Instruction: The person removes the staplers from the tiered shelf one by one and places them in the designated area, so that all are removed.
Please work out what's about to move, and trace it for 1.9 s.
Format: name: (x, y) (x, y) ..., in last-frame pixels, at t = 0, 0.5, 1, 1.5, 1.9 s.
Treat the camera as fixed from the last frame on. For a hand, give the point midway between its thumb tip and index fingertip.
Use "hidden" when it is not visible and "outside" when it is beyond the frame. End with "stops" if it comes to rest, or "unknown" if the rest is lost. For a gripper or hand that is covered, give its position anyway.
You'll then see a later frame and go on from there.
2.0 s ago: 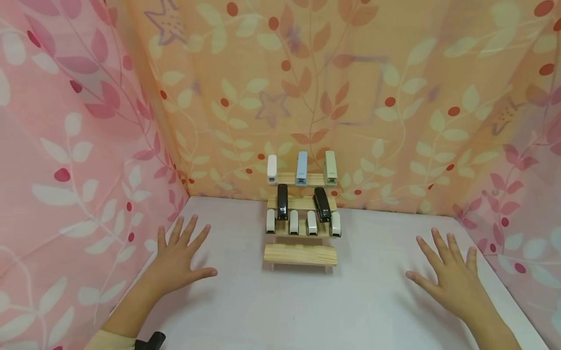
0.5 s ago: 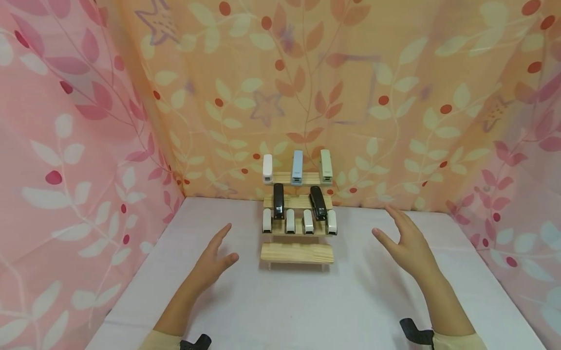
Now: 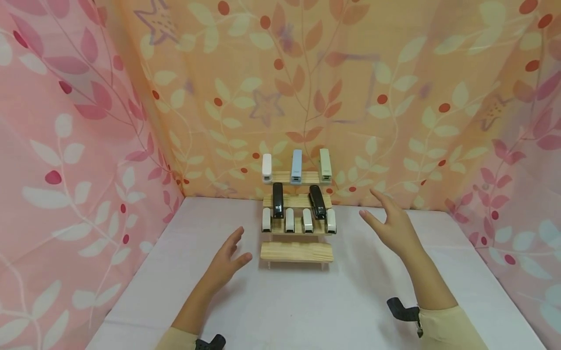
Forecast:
left hand: (246, 242) (255, 246) (261, 247) stops
right hand: (366, 200) (352, 179) (338, 167) (328, 168) (323, 169)

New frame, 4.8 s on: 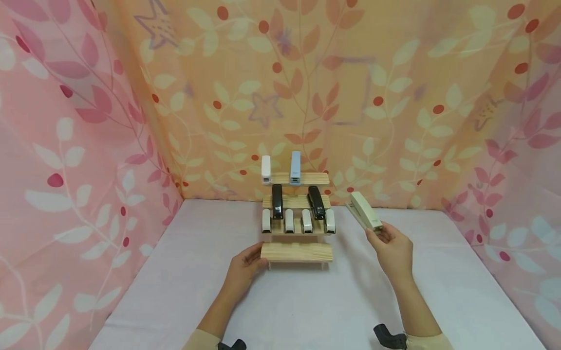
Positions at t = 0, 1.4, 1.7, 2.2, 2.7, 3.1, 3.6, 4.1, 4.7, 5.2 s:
pale green stapler: (364, 212) (365, 230) (363, 232) (359, 234) (357, 236) stops
right hand: (370, 227) (370, 240) (367, 242) (362, 248) (360, 252) (360, 253) (360, 253) (364, 243) (362, 234) (357, 225)

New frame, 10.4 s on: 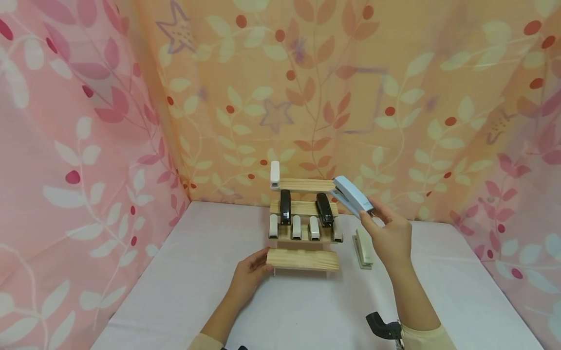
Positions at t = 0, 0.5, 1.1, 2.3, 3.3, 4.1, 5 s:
light blue stapler: (352, 196) (374, 212) (389, 217) (393, 234) (387, 245) (385, 248) (384, 249)
right hand: (364, 204) (387, 223) (400, 229) (403, 241) (396, 251) (389, 262) (389, 262)

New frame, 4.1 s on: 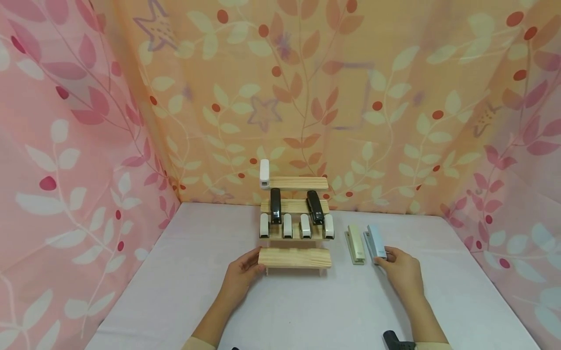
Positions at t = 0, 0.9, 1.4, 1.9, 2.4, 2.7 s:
right hand: (381, 256) (380, 257) (392, 239) (369, 229) (339, 201) (319, 192)

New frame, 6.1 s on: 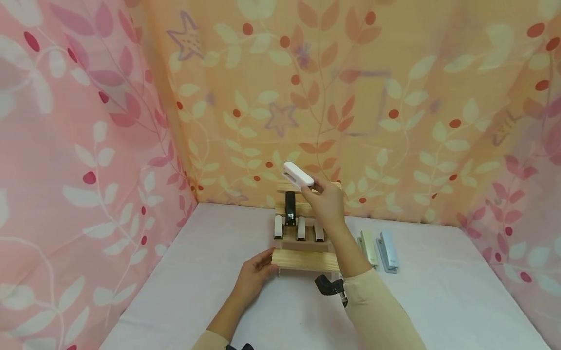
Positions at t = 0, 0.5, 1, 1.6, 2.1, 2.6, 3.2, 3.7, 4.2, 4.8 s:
white stapler: (298, 176) (328, 193) (368, 208) (400, 222) (412, 226) (417, 238) (413, 248) (410, 252) stops
right hand: (303, 182) (335, 200) (377, 219) (409, 232) (420, 236) (425, 246) (421, 255) (419, 259) (416, 263) (414, 268)

